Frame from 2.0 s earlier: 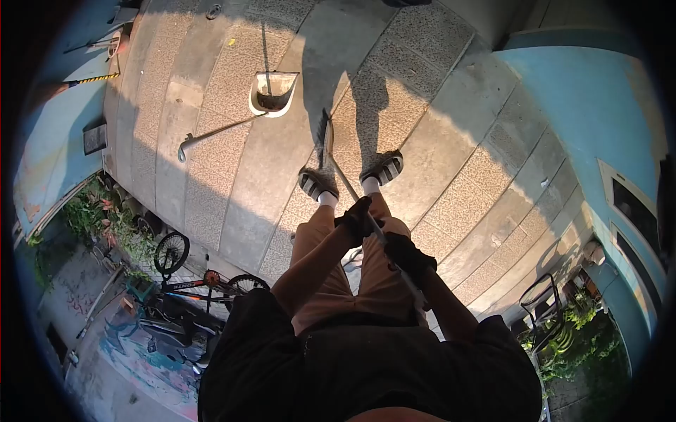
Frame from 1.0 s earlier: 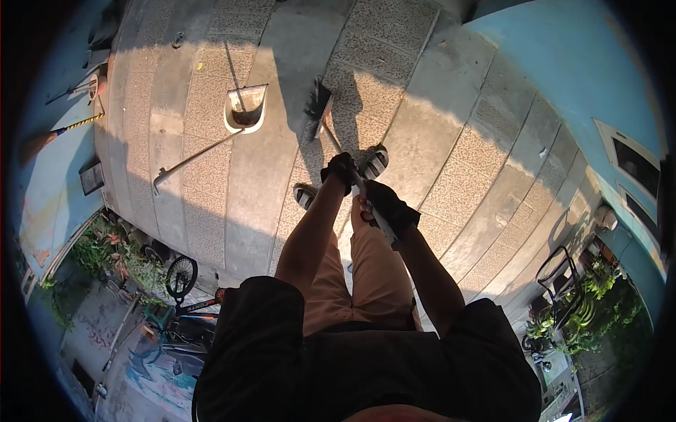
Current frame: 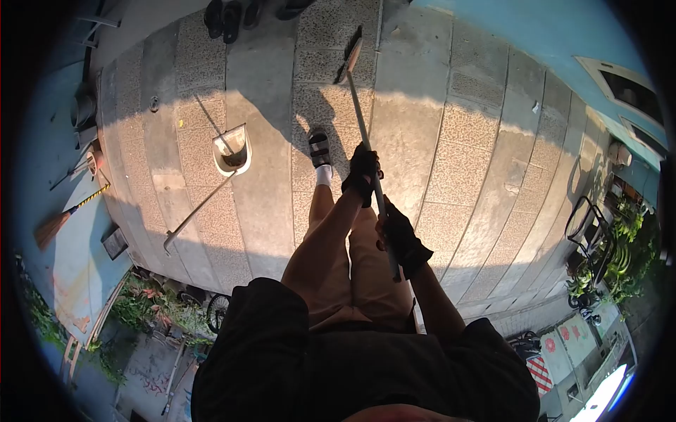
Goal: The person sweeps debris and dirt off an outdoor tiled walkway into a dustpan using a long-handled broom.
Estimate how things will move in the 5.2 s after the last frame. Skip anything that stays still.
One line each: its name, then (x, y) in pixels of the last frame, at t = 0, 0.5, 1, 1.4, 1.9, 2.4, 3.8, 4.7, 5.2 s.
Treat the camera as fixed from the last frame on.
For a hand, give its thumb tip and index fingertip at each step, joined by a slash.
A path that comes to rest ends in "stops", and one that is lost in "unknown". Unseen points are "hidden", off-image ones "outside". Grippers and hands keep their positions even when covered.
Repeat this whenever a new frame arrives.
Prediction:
long-handled broom with black bristles: (360, 121) (323, 133) (364, 90) (306, 85) (453, 76) (373, 30) (377, 1) (416, 17) (440, 55)
left hand: (375, 151)/(372, 151) (332, 146)/(330, 153) (382, 137)/(381, 138) (318, 108)/(317, 114) (453, 112)/(453, 114) (376, 59)/(375, 64) (380, 29)/(376, 33) (407, 49)/(404, 51) (434, 97)/(431, 99)
right hand: (382, 221)/(380, 199) (346, 185)/(340, 187) (386, 192)/(383, 178) (345, 133)/(342, 139) (480, 156)/(473, 148) (400, 86)/(396, 86) (397, 50)/(400, 54) (420, 86)/(424, 92) (451, 154)/(442, 139)

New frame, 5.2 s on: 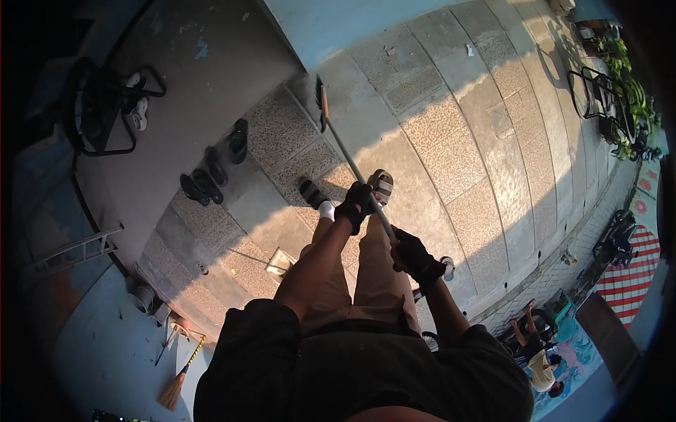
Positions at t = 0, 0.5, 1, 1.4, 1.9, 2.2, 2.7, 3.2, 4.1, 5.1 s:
long-handled broom with black bristles: (348, 158) (353, 194) (394, 163) (421, 139) (559, 99) (573, 84) (523, 57) (573, 68) (548, 48) (546, 37)
left hand: (371, 184)/(370, 185) (385, 193)/(388, 203) (380, 152)/(389, 151) (446, 139)/(452, 147) (560, 118)/(555, 122) (565, 102)/(561, 101) (534, 66)/(529, 66) (550, 59)/(542, 62) (556, 64)/(547, 65) (536, 65)/(534, 68)
right hand: (395, 244)/(388, 230) (473, 232)/(457, 205) (465, 219)/(426, 201) (526, 204)/(518, 165) (581, 139)/(578, 143) (577, 107)/(576, 110) (536, 82)/(533, 86) (572, 86)/(574, 89) (546, 62)/(546, 64) (546, 52)/(547, 53)

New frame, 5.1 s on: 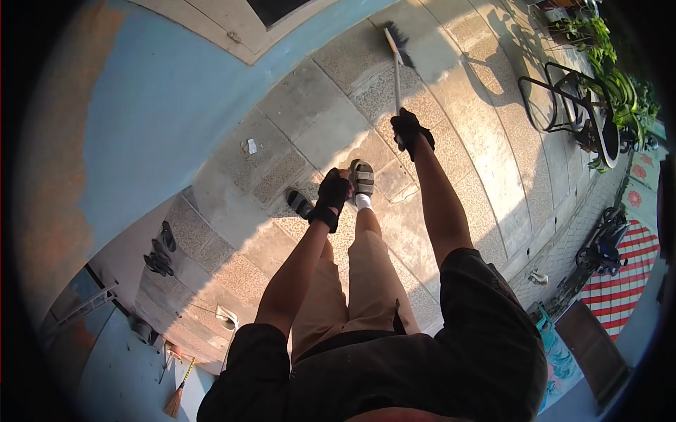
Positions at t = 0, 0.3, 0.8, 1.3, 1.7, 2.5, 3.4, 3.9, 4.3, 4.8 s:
long-handled broom with black bristles: (397, 90) (391, 104) (395, 78) (388, 74) (398, 94) (310, 127) (234, 176) (247, 173) (216, 214) (232, 265)
left hand: (347, 173)/(349, 173) (372, 148)/(375, 149) (416, 106)/(416, 109) (407, 109)/(407, 115) (399, 122)/(400, 131) (319, 174)/(323, 180) (235, 219)/(237, 227) (243, 223)/(247, 229) (246, 266)/(248, 252) (270, 261)/(284, 260)
right hand: (393, 121)/(396, 121) (404, 165)/(407, 147) (401, 107)/(400, 104) (394, 112)/(392, 109) (396, 126)/(392, 128) (317, 146)/(317, 145) (249, 182)/(252, 182) (265, 176)/(268, 177) (237, 225)/(238, 220) (267, 270)/(278, 274)

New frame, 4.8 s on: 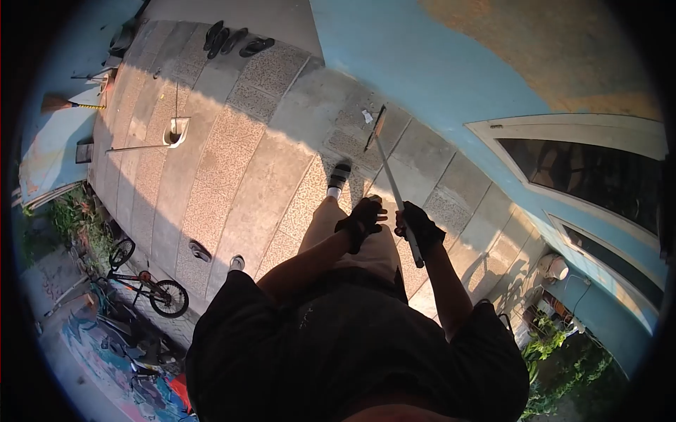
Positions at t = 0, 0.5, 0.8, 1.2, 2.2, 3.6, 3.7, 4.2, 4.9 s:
long-handled broom with black bristles: (388, 172) (276, 197) (260, 191) (319, 147) (292, 181) (292, 209) (301, 197) (275, 244) (336, 158)
left hand: (383, 196)/(383, 206) (304, 192)/(305, 197) (288, 191)/(291, 194) (345, 181)/(343, 183) (339, 197)/(336, 197) (333, 229)/(332, 225) (332, 208)/(333, 207) (319, 240)/(319, 240) (378, 167)/(380, 170)
right hand: (406, 206)/(401, 213) (327, 216)/(329, 221) (289, 199)/(287, 201) (323, 189)/(323, 192) (330, 193)/(335, 197) (334, 222)/(337, 219) (337, 223)/(336, 218) (318, 247)/(319, 247) (377, 178)/(377, 179)

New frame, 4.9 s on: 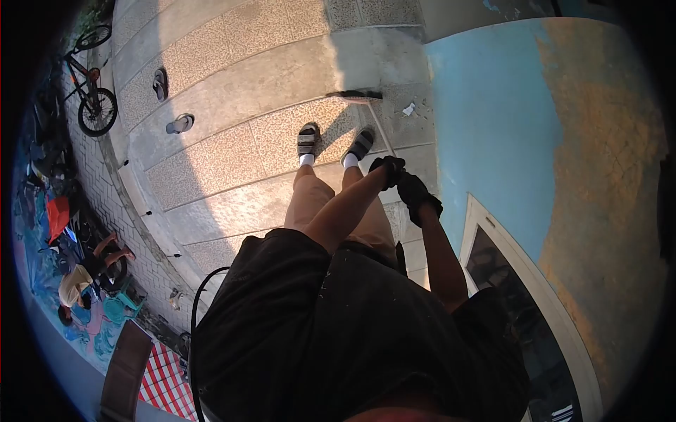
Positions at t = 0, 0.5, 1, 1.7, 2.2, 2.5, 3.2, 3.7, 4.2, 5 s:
long-handled broom with black bristles: (381, 131) (343, 139) (173, 176) (237, 167) (171, 179) (205, 171) (187, 176) (307, 155) (252, 159) (353, 143)
left hand: (403, 170)/(402, 174) (394, 175)/(394, 177) (209, 187)/(211, 185) (259, 199)/(259, 206) (197, 190)/(196, 196) (224, 204)/(224, 202) (211, 204)/(210, 203) (315, 188)/(310, 189) (298, 181)/(299, 181) (361, 176)/(354, 183)
right hand: (400, 181)/(397, 180) (395, 213)/(391, 196) (202, 191)/(206, 194) (247, 225)/(252, 217) (200, 205)/(204, 202) (198, 216)/(205, 214) (195, 211)/(199, 209) (291, 204)/(297, 201) (305, 215)/(312, 208) (343, 206)/(339, 205)

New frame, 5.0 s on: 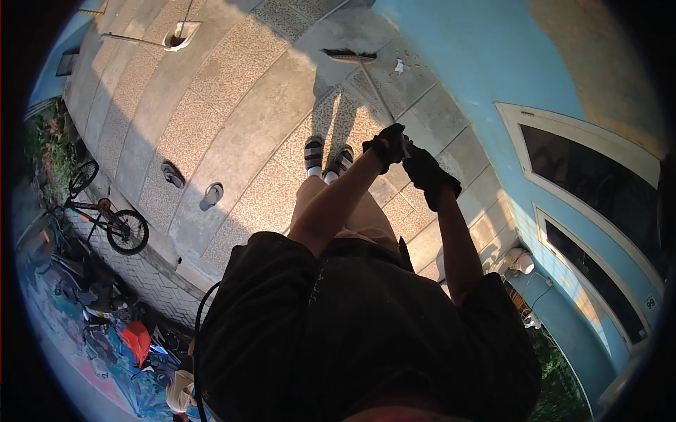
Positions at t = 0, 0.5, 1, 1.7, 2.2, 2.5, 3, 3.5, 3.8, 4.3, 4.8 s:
long-handled broom with black bristles: (380, 99) (315, 157) (394, 93) (325, 49) (252, 66) (300, 26) (261, 58) (326, 11) (283, 33) (325, 21) (323, 14)
left hand: (403, 126)/(402, 134) (358, 182)/(357, 181) (416, 128)/(411, 129) (363, 71)/(367, 75) (292, 91)/(290, 94) (327, 51)/(327, 57) (293, 75)/(296, 79) (349, 36)/(348, 40) (316, 62)/(314, 65) (346, 46)/(347, 54) (343, 46)/(347, 50)
right hand: (408, 153)/(403, 156) (375, 168)/(373, 175) (433, 118)/(432, 123) (392, 77)/(387, 83) (296, 65)/(294, 67) (330, 46)/(327, 51) (309, 68)/(307, 71) (357, 34)/(357, 38) (336, 59)/(339, 64) (356, 43)/(355, 47) (362, 71)/(362, 62)

